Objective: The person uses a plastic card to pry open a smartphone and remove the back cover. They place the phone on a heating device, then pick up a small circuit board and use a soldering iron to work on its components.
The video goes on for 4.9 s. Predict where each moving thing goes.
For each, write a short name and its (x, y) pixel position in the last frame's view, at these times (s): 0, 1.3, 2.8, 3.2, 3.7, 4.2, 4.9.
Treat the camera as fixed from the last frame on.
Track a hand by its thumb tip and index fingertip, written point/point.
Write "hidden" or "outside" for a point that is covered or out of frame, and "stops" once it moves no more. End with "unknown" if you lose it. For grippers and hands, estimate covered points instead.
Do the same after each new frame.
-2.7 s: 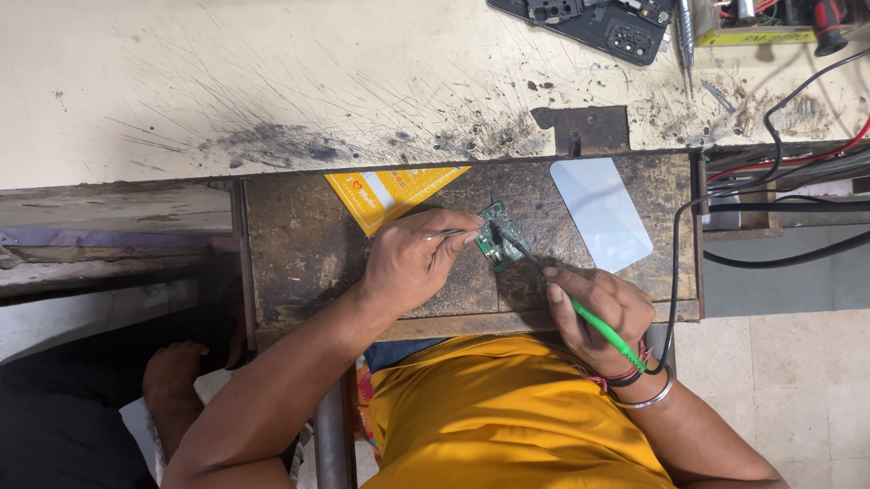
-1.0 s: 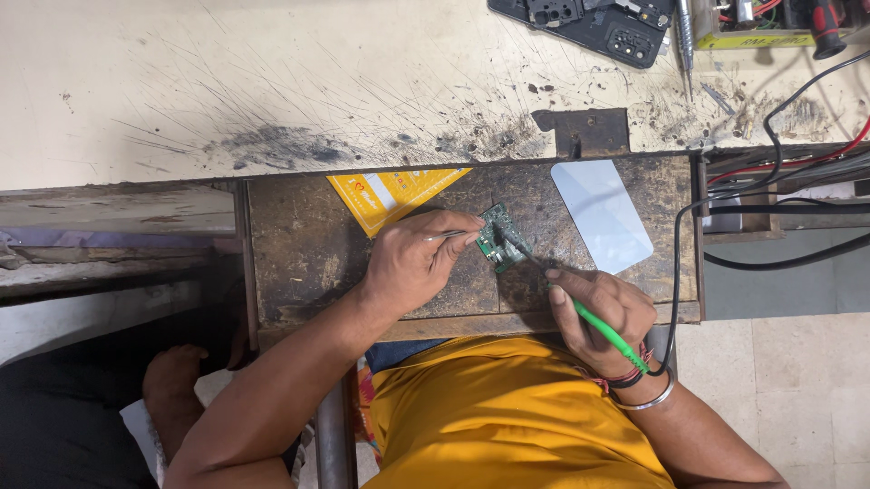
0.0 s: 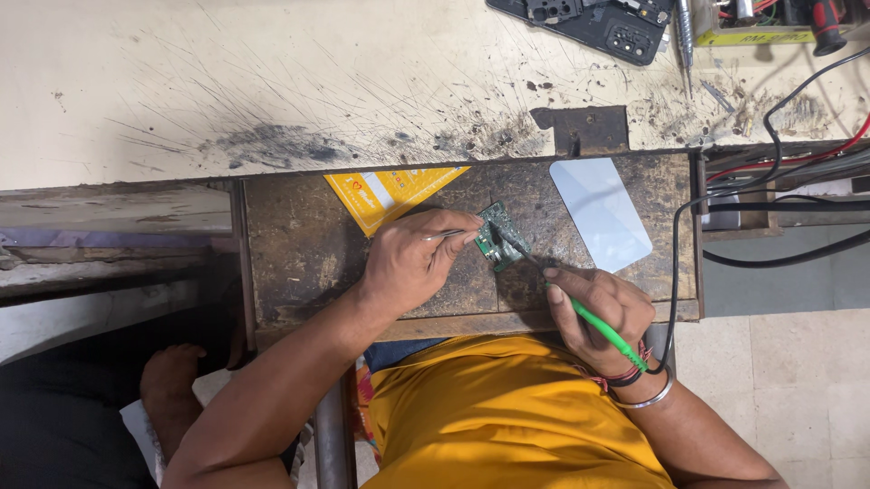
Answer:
green-handled soldering iron: (576, 307) (575, 305) (577, 304) (580, 304) (579, 301) (597, 297) (579, 255)
right hand: (554, 280)/(555, 272) (553, 280)/(553, 269) (553, 279)/(554, 269) (556, 278)/(556, 268) (556, 277)/(555, 265) (579, 276)/(578, 268) (554, 256)/(555, 246)

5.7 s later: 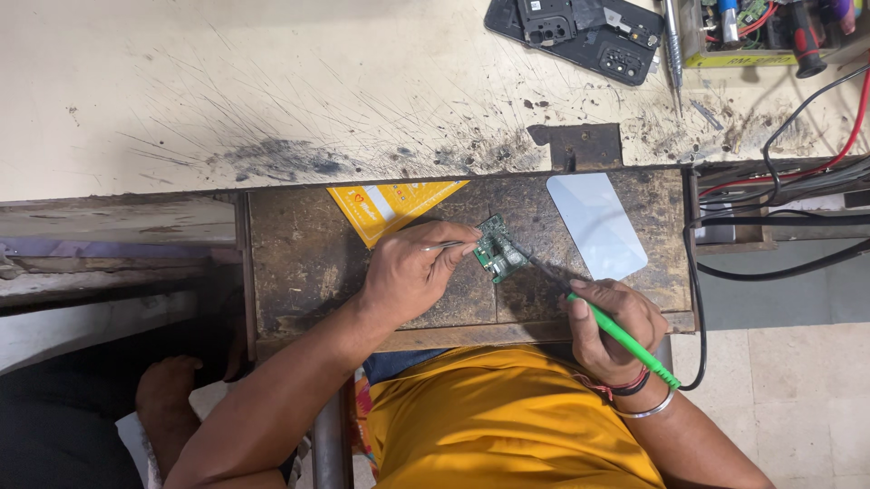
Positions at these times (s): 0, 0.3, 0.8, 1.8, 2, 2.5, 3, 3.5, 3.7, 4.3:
green-handled soldering iron: (593, 311) (593, 309) (593, 299) (597, 316) (583, 314) (578, 308) (575, 309) stops
right hand: (577, 292)/(584, 291) (583, 288)/(588, 295) (581, 275)/(585, 284) (582, 293)/(589, 298) (569, 289)/(578, 296) (563, 286)/(570, 291) stops

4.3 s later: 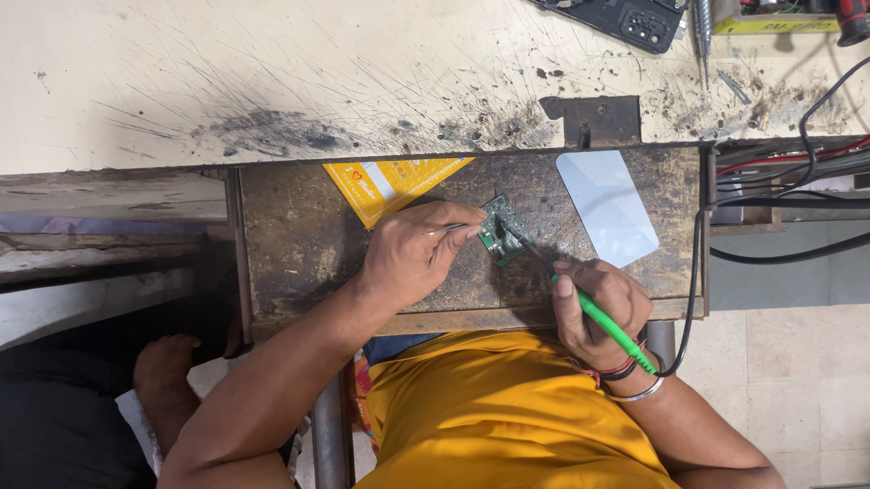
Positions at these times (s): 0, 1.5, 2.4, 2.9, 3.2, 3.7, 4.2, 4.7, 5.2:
green-handled soldering iron: (576, 295) (578, 295) (578, 298) (583, 280) (578, 270) (573, 272) (573, 278) stops
thin metal tweezers: (453, 225) (454, 225) (453, 224) (461, 207) (463, 198) (453, 202) (451, 204) (449, 209) (446, 213)
left hand: (475, 228)/(473, 217) (477, 228)/(474, 217) (476, 226)/(474, 217) (479, 216)/(480, 211) (476, 208)/(477, 199) (477, 207)/(475, 202) (477, 212)/(475, 202) (474, 216)/(475, 207) (471, 218)/(472, 210)
right hand: (562, 271)/(574, 277) (563, 272)/(575, 278) (564, 272)/(576, 280) (568, 254)/(576, 264) (566, 245)/(571, 252) (558, 250)/(563, 253) (558, 255)/(564, 260) stops

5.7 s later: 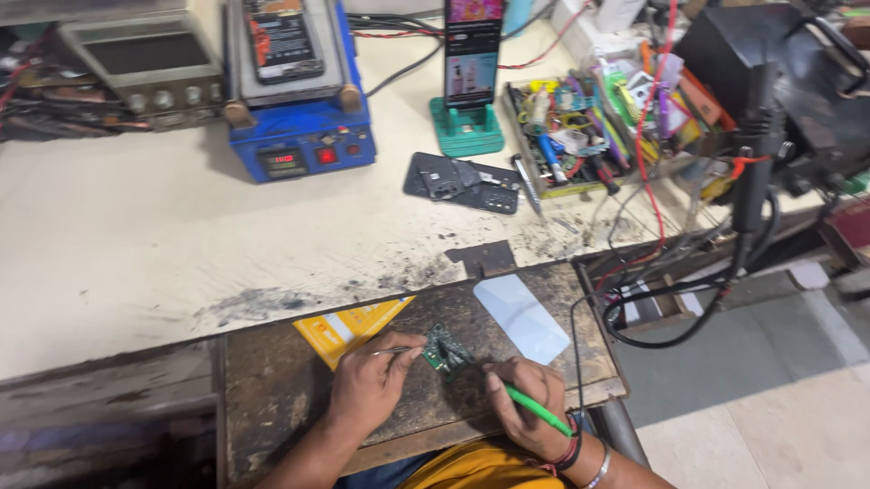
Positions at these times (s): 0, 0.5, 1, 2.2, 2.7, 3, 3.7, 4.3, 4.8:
green-handled soldering iron: (510, 391) (505, 397) (504, 398) (517, 408) stops
thin metal tweezers: (396, 350) (390, 357) (390, 358) (400, 364) (408, 370) stops
left hand: (416, 350)/(414, 344) (415, 357)/(415, 348) (412, 356)/(413, 348) (418, 363)/(421, 357) (426, 367)/(423, 359) stops
right hand: (491, 374)/(496, 375) (488, 382)/(498, 386) (487, 381)/(502, 394) (497, 390)/(499, 390) (502, 392)/(513, 395) stops

